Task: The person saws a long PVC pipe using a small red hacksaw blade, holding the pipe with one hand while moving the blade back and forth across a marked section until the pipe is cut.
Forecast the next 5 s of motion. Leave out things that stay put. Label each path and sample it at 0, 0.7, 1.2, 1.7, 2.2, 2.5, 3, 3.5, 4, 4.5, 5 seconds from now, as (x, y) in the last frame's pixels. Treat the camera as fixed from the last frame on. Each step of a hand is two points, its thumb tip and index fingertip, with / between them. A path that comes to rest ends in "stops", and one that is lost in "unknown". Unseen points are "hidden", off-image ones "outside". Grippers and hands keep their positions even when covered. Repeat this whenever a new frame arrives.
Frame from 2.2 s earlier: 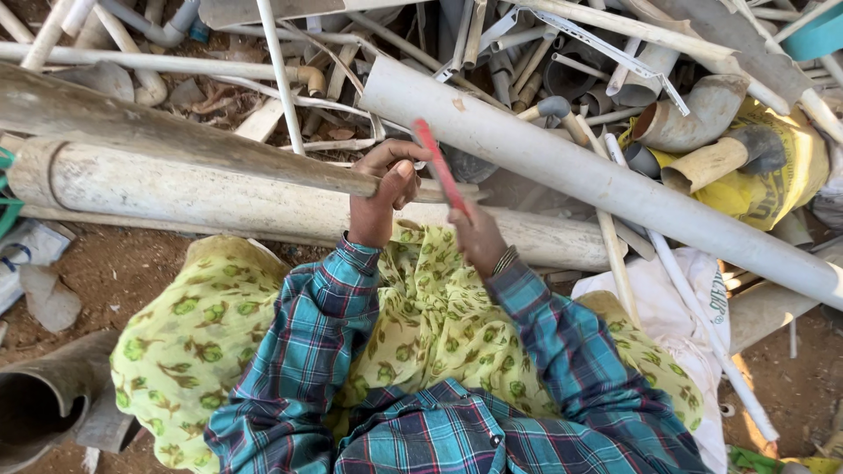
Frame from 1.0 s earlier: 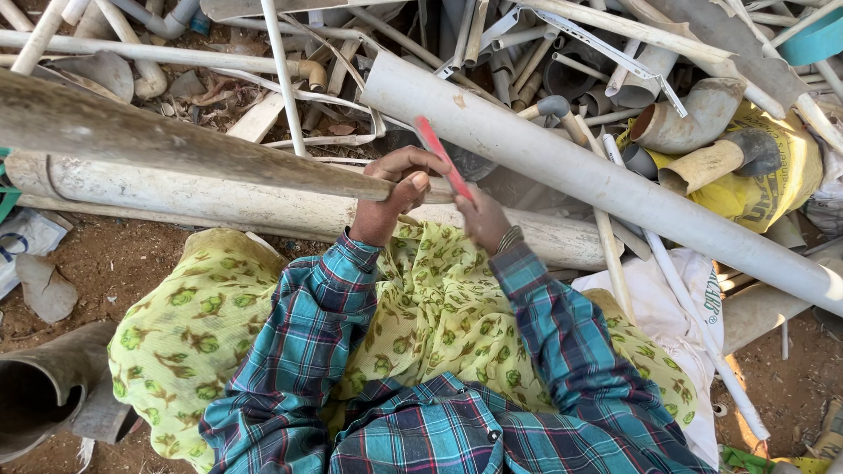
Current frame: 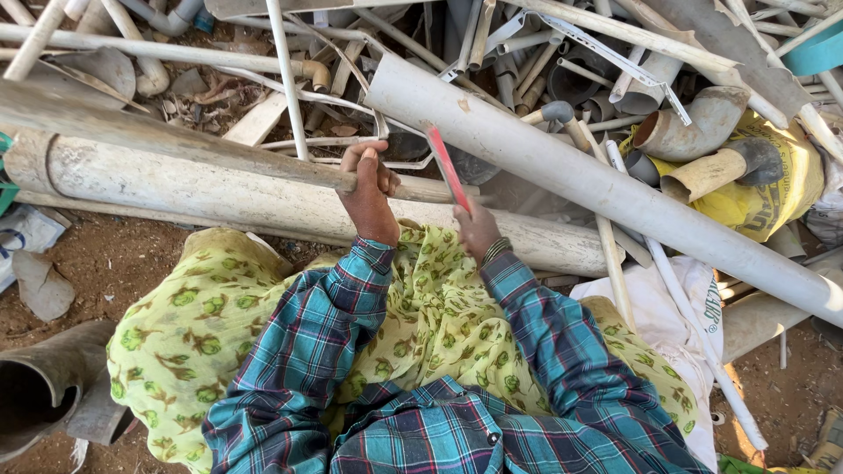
long dirty grey PVC pipe: (198, 146) (196, 112) (204, 114) (207, 176) (205, 175) (206, 173) (210, 154) (216, 127) (213, 143) (206, 140) (203, 148)
red hacksaw blade: (452, 178) (461, 180) (460, 178) (455, 175) (454, 177) (452, 175) (458, 178) (468, 187) (468, 185) (467, 182) (465, 179)
left hand: (372, 148)/(384, 149) (407, 149)/(424, 149) (416, 160)/(433, 158) (447, 206)/(463, 200) (454, 210)/(468, 200) (455, 206)/(468, 200) (452, 197)/(466, 187) (426, 160)/(441, 156) (384, 146)/(382, 137) (369, 138)/(379, 136) (365, 141)/(367, 135)
right hand: (455, 206)/(454, 211) (463, 206)/(464, 207) (464, 207)/(463, 201) (464, 206)/(462, 201) (469, 206)/(470, 206) (466, 206)/(463, 206) (467, 203)/(474, 207) (469, 201)/(474, 201) (471, 204)/(474, 203) (467, 206)/(468, 209) (464, 204)/(466, 207)

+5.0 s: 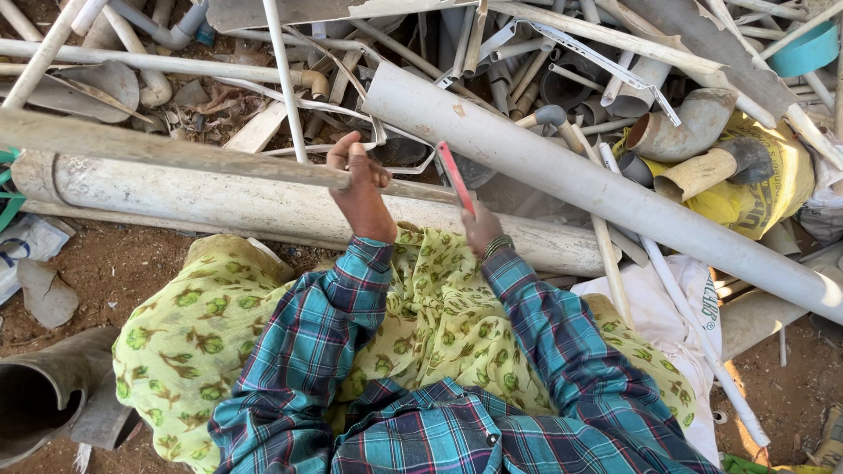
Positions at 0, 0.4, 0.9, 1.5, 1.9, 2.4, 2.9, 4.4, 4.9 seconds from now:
red hacksaw blade: (458, 183) (437, 187) (434, 185) (455, 185) (445, 187) (445, 183) (459, 192) (459, 194) (452, 188)
left hand: (358, 147)/(360, 141) (356, 150)/(361, 143) (361, 155)/(366, 148) (364, 157)/(348, 140) (357, 149)/(348, 139) (357, 155)/(349, 145) (363, 144)/(363, 129) (375, 147)/(387, 147) (371, 146)/(384, 146)
right hand: (458, 208)/(460, 210) (443, 215)/(442, 214) (441, 215)/(442, 208) (450, 207)/(451, 203) (444, 210)/(446, 211) (446, 213)/(449, 210) (453, 216)/(454, 212) (447, 209)/(449, 209) (444, 208)/(444, 208)

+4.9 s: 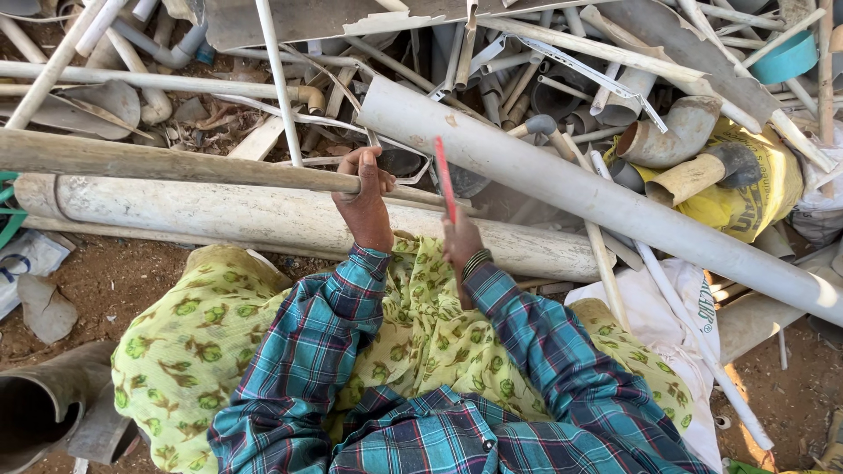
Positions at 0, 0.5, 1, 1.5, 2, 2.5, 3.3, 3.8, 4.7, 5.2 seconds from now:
long dirty grey PVC pipe: (204, 167) (206, 169) (207, 171) (210, 174) (207, 175) (205, 169) (208, 142) (207, 142) (209, 162) (209, 169)
left hand: (367, 154)/(379, 154) (370, 154)/(382, 156) (374, 158)/(386, 158) (379, 160)/(390, 161) (388, 158)/(397, 161) (387, 158)/(397, 159) (386, 157)/(376, 144) (381, 155)/(375, 147) (386, 163)/(388, 154) (386, 165)/(390, 158)

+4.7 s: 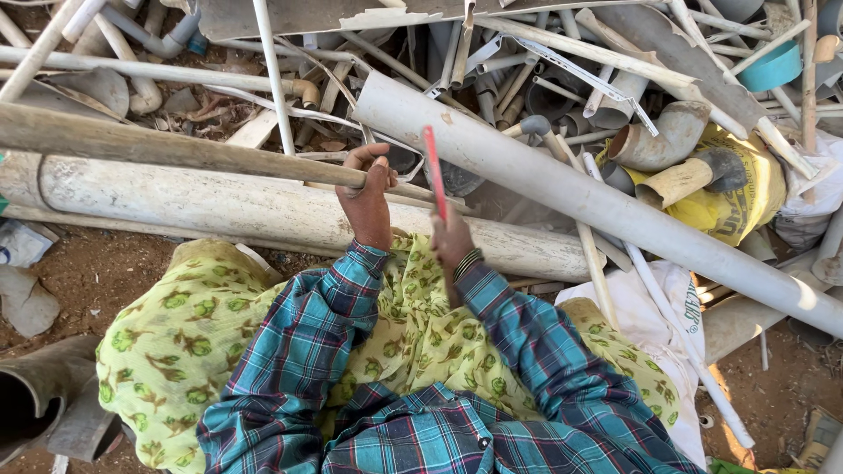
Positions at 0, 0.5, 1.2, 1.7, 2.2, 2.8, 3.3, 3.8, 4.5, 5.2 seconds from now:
long dirty grey PVC pipe: (204, 154) (203, 162) (202, 159) (213, 157) (223, 156) (223, 168) (176, 147) (286, 77) (286, 71) (252, 84)
red hacksaw blade: (439, 195) (443, 191) (428, 189) (431, 182) (423, 186) (453, 202) (449, 200) (458, 188) (436, 178) (448, 188)
left hand: (385, 159)/(386, 149) (384, 161)/(388, 153) (395, 163)/(403, 157) (406, 165)/(415, 159) (401, 170)/(413, 165) (399, 170)/(416, 174) (384, 160)/(400, 162) (405, 130)/(418, 127) (404, 123)/(417, 119) (375, 122)/(385, 118)
right hand: (433, 210)/(429, 208) (438, 209)/(436, 208) (430, 216)/(424, 222) (434, 216)/(431, 218) (428, 220)/(424, 221) (444, 211)/(439, 212) (439, 212)/(442, 194) (447, 202)/(452, 201) (432, 205)/(434, 204) (442, 203)/(446, 202)

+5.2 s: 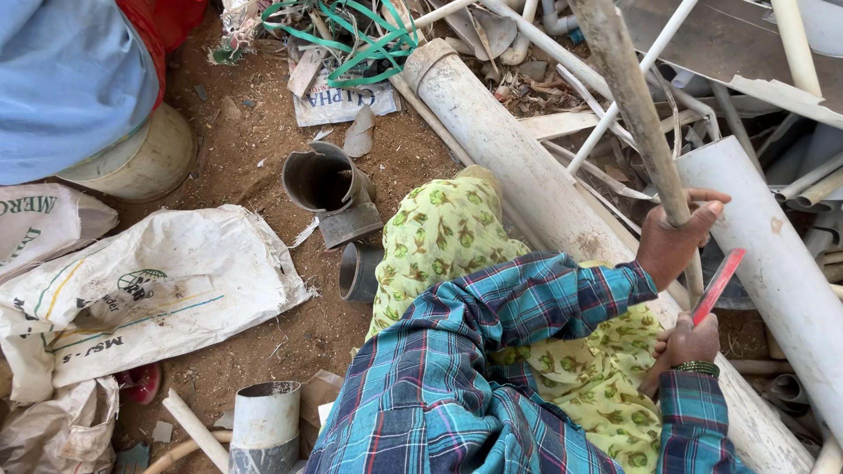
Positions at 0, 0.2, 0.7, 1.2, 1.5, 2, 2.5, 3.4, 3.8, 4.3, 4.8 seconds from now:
long dirty grey PVC pipe: (639, 112) (653, 117) (654, 116) (651, 129) (527, 119) (570, 137) (572, 140) (587, 139) (608, 132) (576, 147) (590, 125)
red hacksaw blade: (705, 303) (695, 280) (693, 275) (689, 277) (694, 302) (677, 265) (671, 262) (679, 264) (678, 261) (680, 283) (685, 282)
left hand: (718, 205)/(726, 207) (723, 214)/(724, 201) (716, 212)/(716, 207) (714, 218)/(718, 207) (685, 217)/(695, 224) (688, 213)/(705, 227) (688, 210)/(703, 226) (694, 213)/(691, 189) (696, 214)/(699, 193) (686, 211)/(696, 211) (662, 165)/(673, 168)
right hand: (686, 310)/(688, 312) (670, 302)/(672, 301) (666, 299)/(670, 291) (662, 300)/(668, 288) (688, 308)/(683, 290) (657, 301)/(650, 299) (645, 297)/(638, 294) (655, 288)/(649, 285) (655, 289)/(651, 284) (664, 294)/(654, 295) (666, 294)/(663, 293)

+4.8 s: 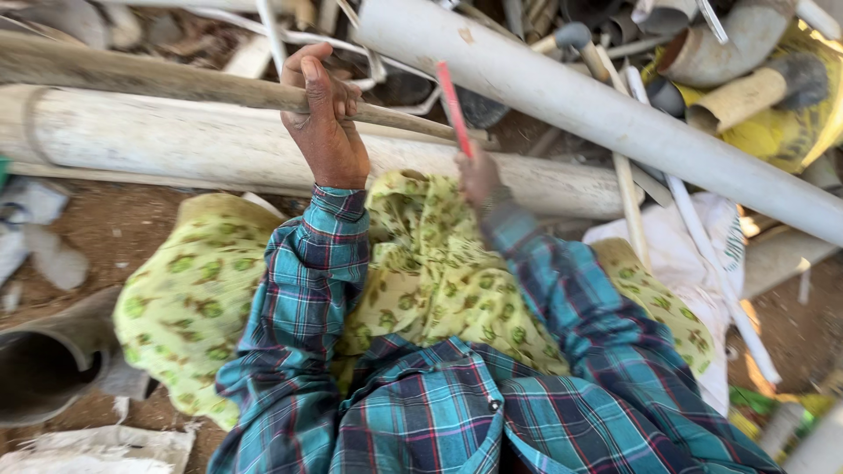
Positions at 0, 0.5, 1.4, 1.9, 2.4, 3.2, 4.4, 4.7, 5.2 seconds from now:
long dirty grey PVC pipe: (204, 87) outside (580, 85) (533, 109) (477, 81) (412, 103) outside outside (266, 2)
red hacksaw blade: (457, 125) (434, 141) (671, 104) hidden hidden outside (408, 102) (388, 97) (386, 88)
left hand: (311, 68)/(328, 60) (112, 82)/(127, 45) (436, 86)/(448, 98) (463, 96)/(468, 86) (433, 58)/(429, 37) outside outside outside outside
right hand: (452, 148)/(452, 146) (424, 174)/(421, 163) (639, 83)/(658, 61) unknown

